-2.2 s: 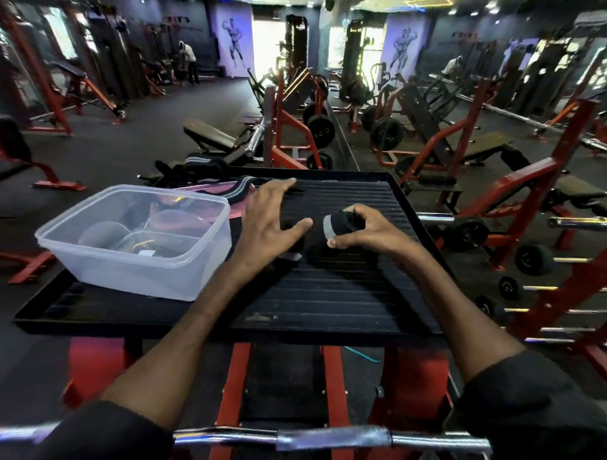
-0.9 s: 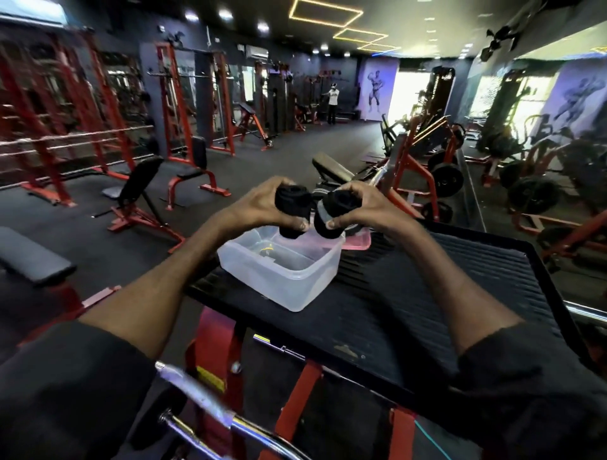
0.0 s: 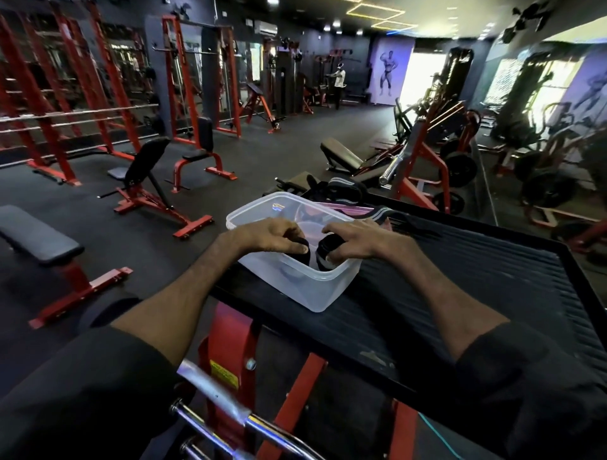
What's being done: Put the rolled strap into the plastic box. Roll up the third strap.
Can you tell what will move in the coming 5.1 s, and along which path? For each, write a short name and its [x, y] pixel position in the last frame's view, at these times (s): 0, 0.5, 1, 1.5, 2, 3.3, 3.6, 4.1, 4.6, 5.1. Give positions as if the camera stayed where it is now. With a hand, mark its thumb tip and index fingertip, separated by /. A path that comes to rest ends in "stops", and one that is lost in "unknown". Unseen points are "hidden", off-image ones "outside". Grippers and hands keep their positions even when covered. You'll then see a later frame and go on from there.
black wrist strap with two grey stripes: [345, 190] [345, 190] [345, 190] [352, 186] [360, 194] [413, 167] [449, 187] [468, 219] [471, 246] [477, 280]
black wrist strap with two grey stripes: [379, 215] [379, 215] [379, 215] [379, 215] [368, 192] [462, 180] [518, 215] [538, 277] [559, 291] [592, 312]
left hand: [305, 249]/[301, 244] [294, 233]/[297, 226] [343, 199]/[344, 189] [348, 182]/[345, 169] [358, 201]/[367, 186] [424, 157]/[414, 148] [458, 178]/[447, 164] [490, 199]/[472, 186] [513, 206]/[496, 203] [460, 247]/[461, 255]
right hand: [328, 254]/[325, 228] [319, 259]/[327, 243] [373, 214]/[365, 203] [386, 216]/[387, 200] [381, 224]/[379, 204] [481, 198]/[479, 186] [544, 223]/[542, 208] [484, 274]/[503, 246] [474, 275]/[462, 262] [470, 284]/[441, 276]

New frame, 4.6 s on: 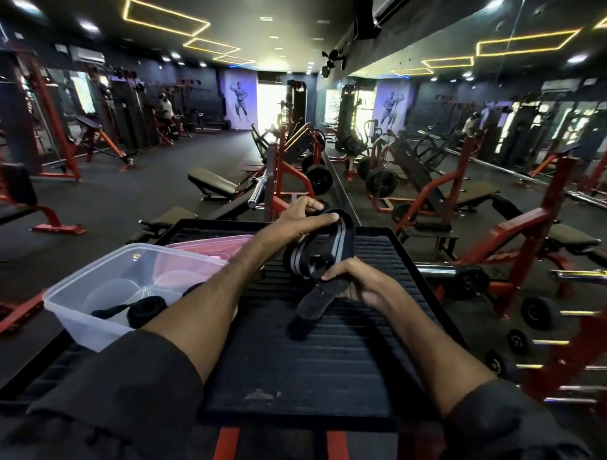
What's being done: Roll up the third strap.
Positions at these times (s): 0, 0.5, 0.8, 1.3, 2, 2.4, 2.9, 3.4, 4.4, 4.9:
black wrist strap with two grey stripes: [319, 254] [330, 283] [322, 290] [323, 299] [299, 311] [299, 322] [300, 311] [317, 311] stops
left hand: [334, 215]/[325, 214] [309, 259]/[313, 264] [313, 254]/[315, 254] [304, 237]/[307, 239] [306, 246]/[309, 248] [305, 259]/[308, 261] [298, 244]/[295, 235] [305, 240]/[307, 246] [315, 261]/[313, 252] [310, 263]/[306, 248]
right hand: [328, 279]/[316, 271] [324, 289]/[303, 289] [313, 310]/[296, 309] [326, 345]/[319, 319] [343, 336]/[334, 327] [313, 279]/[313, 252] [315, 260]/[317, 250] [329, 247]/[322, 235] [324, 266]/[322, 252] [325, 249]/[318, 250]

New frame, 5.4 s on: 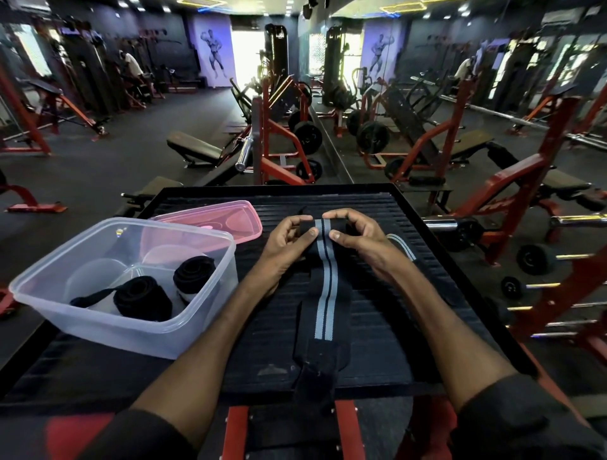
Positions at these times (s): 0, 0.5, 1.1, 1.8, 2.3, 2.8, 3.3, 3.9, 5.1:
left hand: [315, 232]/[313, 219] [318, 241]/[313, 219] [322, 254]/[319, 236] [320, 261]/[319, 238] [329, 251]/[321, 224] [327, 270]/[318, 246] [321, 268]/[320, 239] [321, 251]/[320, 246] [322, 260]/[321, 243]
right hand: [331, 236]/[326, 219] [329, 217]/[323, 226] [335, 251]/[331, 233] [325, 244]/[325, 242] [325, 251]/[320, 241] [336, 261]/[322, 237] [324, 250]/[323, 250] [326, 262]/[326, 242] [326, 258]/[324, 250]

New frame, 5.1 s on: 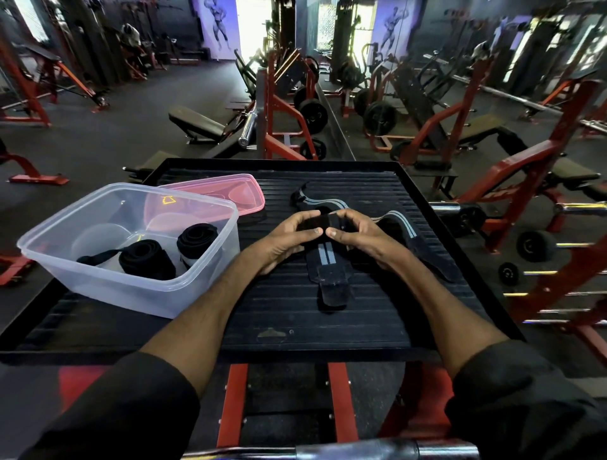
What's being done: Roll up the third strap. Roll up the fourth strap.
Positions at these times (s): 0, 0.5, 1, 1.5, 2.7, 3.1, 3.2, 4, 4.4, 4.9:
black wrist strap with two grey stripes: [326, 248] [325, 243] [333, 232] [330, 230] [332, 216] [331, 216] [327, 214] [287, 244] [273, 244] [271, 240]
black wrist strap with two grey stripes: [389, 218] [389, 218] [389, 218] [389, 218] [389, 218] [389, 218] [389, 218] [389, 218] [389, 218] [399, 226]
left hand: [323, 233]/[323, 216] [326, 252]/[320, 222] [323, 223]/[325, 215] [334, 246]/[321, 223] [332, 229]/[323, 207] [333, 235]/[322, 205] [329, 236]/[318, 206] [274, 212]/[272, 205] [272, 206]/[273, 194] [335, 198]/[339, 179]
right hand: [328, 231]/[326, 223] [337, 232]/[331, 215] [335, 230]/[333, 209] [342, 240]/[329, 207] [339, 236]/[330, 201] [338, 231]/[330, 212] [336, 232]/[328, 210] [286, 272]/[288, 243] [290, 269]/[286, 238] [379, 228]/[390, 203]

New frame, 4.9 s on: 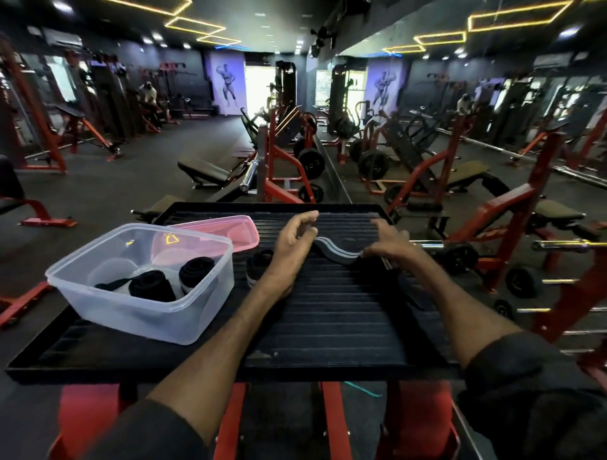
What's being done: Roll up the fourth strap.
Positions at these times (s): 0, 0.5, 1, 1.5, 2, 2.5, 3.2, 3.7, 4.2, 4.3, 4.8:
black wrist strap with two grey stripes: [365, 256] [347, 266] [337, 326] [344, 322] [353, 310] [366, 317] [367, 311] [365, 308] [354, 309] [351, 309] [350, 315]
left hand: [315, 234]/[318, 219] [322, 263]/[321, 254] [314, 255]/[305, 249] [318, 269]/[313, 254] [312, 258]/[306, 247] [330, 271]/[327, 259] [332, 265]/[331, 251] [335, 272]/[332, 254] [336, 269]/[331, 249] [338, 263]/[329, 246] [332, 281]/[329, 273]
right hand: [358, 261]/[368, 239] [356, 265]/[360, 250] [357, 326]/[336, 291] [358, 271]/[354, 260] [341, 262]/[332, 254] [341, 269]/[337, 257] [341, 260]/[337, 249] [345, 251]/[338, 244] [337, 257]/[332, 255] [335, 260]/[331, 256] [342, 289]/[337, 270]

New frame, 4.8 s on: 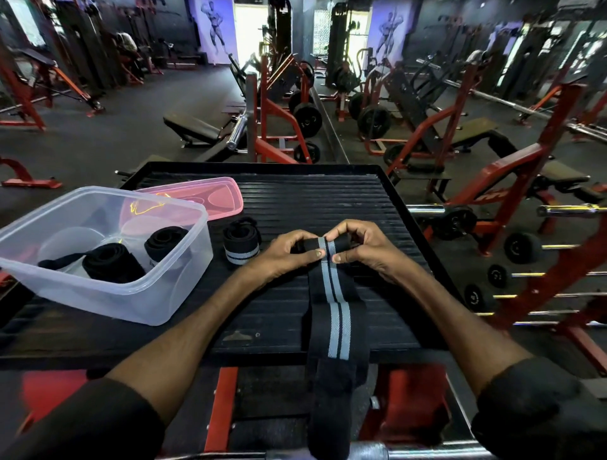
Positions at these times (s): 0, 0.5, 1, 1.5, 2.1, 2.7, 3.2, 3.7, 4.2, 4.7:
black wrist strap with two grey stripes: [338, 308] [336, 310] [339, 309] [333, 292] [331, 284] [335, 277] [330, 266] [340, 266] [330, 260] [334, 259]
left hand: [322, 254]/[320, 244] [325, 258]/[321, 238] [321, 268]/[325, 246] [320, 258]/[321, 230] [324, 261]/[319, 236] [325, 252]/[323, 229] [326, 265]/[319, 234] [322, 262]/[323, 237] [328, 271]/[322, 238] [325, 271]/[326, 245]
right hand: [333, 262]/[328, 241] [333, 238]/[325, 245] [332, 257]/[329, 240] [329, 236]/[325, 240] [338, 252]/[327, 228] [332, 232]/[328, 229] [333, 241]/[323, 230] [336, 261]/[330, 234] [331, 245]/[327, 239] [337, 267]/[332, 238]

